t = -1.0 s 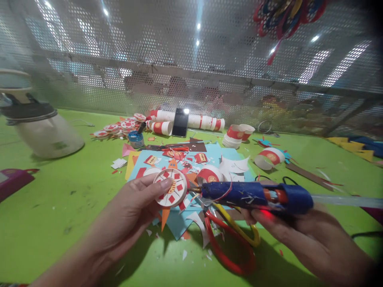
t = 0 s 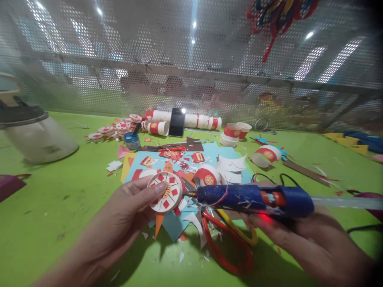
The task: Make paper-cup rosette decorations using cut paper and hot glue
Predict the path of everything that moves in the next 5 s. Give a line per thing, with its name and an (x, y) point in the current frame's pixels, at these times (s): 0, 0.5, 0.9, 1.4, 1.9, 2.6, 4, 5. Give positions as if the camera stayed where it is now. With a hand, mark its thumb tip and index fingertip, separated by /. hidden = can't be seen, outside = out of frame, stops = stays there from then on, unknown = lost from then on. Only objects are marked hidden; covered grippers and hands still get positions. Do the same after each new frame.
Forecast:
red and white paper-cup rosette: (166, 192) (164, 188) (164, 189) (167, 195) (165, 189) (162, 184) stops
blue hot glue gun: (254, 199) (250, 202) (249, 198) (251, 190) (249, 197) (237, 206) (240, 202) (245, 169)
left hand: (175, 185)/(176, 187) (173, 186)/(174, 184) (171, 185)/(175, 181) (177, 189)/(179, 196) (173, 185)/(179, 181) (169, 182)/(173, 179) (167, 181)/(173, 178) (165, 183)/(171, 176)
right hand: (246, 217)/(230, 210) (247, 224)/(238, 234) (245, 216)/(237, 226) (251, 209)/(246, 227) (245, 215)/(234, 223) (235, 225)/(224, 226) (235, 221)/(223, 219) (242, 182)/(237, 181)

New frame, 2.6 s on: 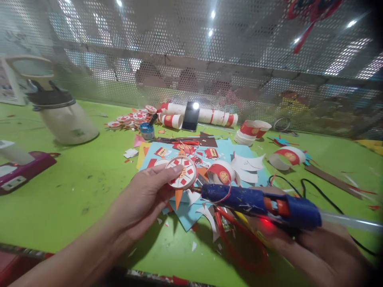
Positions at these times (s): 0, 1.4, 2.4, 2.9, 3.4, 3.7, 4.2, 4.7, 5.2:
red and white paper-cup rosette: (181, 173) (181, 174) (179, 173) (177, 174) (177, 182) (177, 181) (174, 177) (176, 177) (185, 186)
blue hot glue gun: (260, 204) (263, 200) (271, 166) (265, 164) (257, 169) (249, 169) (244, 166) (237, 170) (255, 166)
left hand: (188, 172)/(192, 170) (186, 171)/(192, 169) (185, 173)/(189, 167) (185, 170)/(189, 167) (183, 177)/(182, 177) (183, 175)/(181, 179) (184, 171)/(181, 171) (186, 171)/(187, 170) (193, 182)/(195, 183)
right hand: (257, 223)/(241, 222) (256, 219)/(241, 216) (264, 181)/(256, 180) (259, 177)/(252, 173) (252, 181)/(244, 180) (248, 178)/(242, 165) (251, 174)/(241, 163) (254, 180)/(237, 167) (248, 174)/(237, 174)

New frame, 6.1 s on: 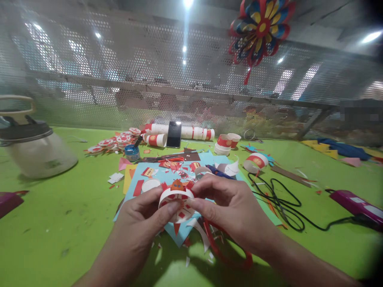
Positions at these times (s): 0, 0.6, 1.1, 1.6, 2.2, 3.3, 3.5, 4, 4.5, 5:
red and white paper-cup rosette: (177, 204) (176, 203) (178, 206) (179, 207) (180, 208) (177, 199) (176, 199) (179, 199) stops
left hand: (184, 201)/(187, 196) (181, 199)/(184, 194) (183, 205)/(187, 196) (181, 205)/(186, 195) (186, 205)/(190, 196) (185, 196)/(186, 192) (184, 196)/(183, 197) (178, 193)/(177, 198) (179, 196)/(176, 199) (178, 193)/(174, 202)
right hand: (188, 203)/(188, 202) (184, 203)/(185, 196) (188, 207)/(189, 194) (187, 209)/(188, 194) (189, 209)/(191, 195) (188, 192)/(184, 197) (187, 198)/(186, 202) (188, 195)/(187, 200) (189, 195)/(189, 198) (187, 200)/(188, 207)

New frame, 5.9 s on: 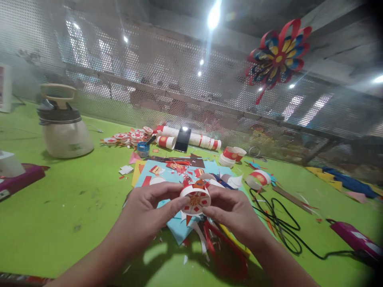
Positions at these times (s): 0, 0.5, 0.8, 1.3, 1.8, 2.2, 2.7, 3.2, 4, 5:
red and white paper-cup rosette: (195, 199) (196, 202) (196, 202) (198, 202) (198, 199) (198, 202) (203, 220) (206, 211) (206, 200) (198, 201)
left hand: (190, 199)/(193, 192) (194, 200)/(198, 195) (195, 201)/(198, 195) (198, 197)/(200, 192) (196, 198)/(197, 195) (195, 201)/(196, 200) (202, 216)/(204, 223) (202, 210)/(201, 178) (210, 193)/(204, 186) (206, 199)/(199, 192)
right hand: (203, 210)/(197, 205) (205, 205)/(201, 202) (202, 203)/(199, 202) (203, 198)/(200, 203) (205, 195)/(202, 198) (206, 200)/(203, 197) (205, 214)/(203, 212) (214, 206)/(211, 202) (220, 201)/(220, 195) (210, 205)/(209, 197)

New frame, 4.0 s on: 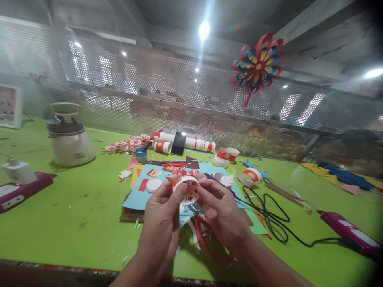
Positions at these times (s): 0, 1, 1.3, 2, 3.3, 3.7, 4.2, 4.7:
red and white paper-cup rosette: (187, 190) (182, 192) (178, 194) (165, 185) (196, 191) (180, 180) (178, 187) (179, 193)
blue hot glue gun: (217, 183) (217, 183) (217, 183) (217, 183) (225, 170) (232, 160) (232, 178) (226, 182)
left hand: (190, 184)/(186, 179) (188, 189)/(184, 185) (184, 189)/(181, 186) (169, 181)/(168, 177) (201, 189)/(201, 187) (186, 179)/(186, 177) (184, 187)/(183, 187) (184, 192)/(184, 192)
right hand: (198, 189)/(200, 186) (191, 194)/(193, 189) (192, 197)/(191, 192) (247, 201)/(247, 205) (219, 177)/(217, 175) (223, 174)/(220, 174) (230, 190)/(222, 200) (223, 194)/(225, 205)

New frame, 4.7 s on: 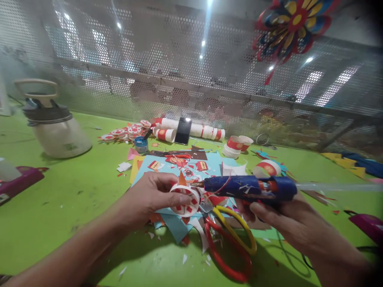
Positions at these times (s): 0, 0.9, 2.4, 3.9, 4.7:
red and white paper-cup rosette: (185, 200) (183, 198) (178, 192) (183, 199) (174, 188)
blue hot glue gun: (250, 188) (254, 193) (262, 199) (253, 196) (256, 197)
left hand: (191, 200)/(191, 199) (191, 198)/(188, 200) (187, 188)/(188, 186) (190, 198)/(189, 196) (182, 185)/(182, 186)
right hand: (246, 206)/(245, 216) (246, 210)/(247, 220) (251, 216)/(249, 227) (241, 210)/(245, 225) (242, 211)/(243, 226)

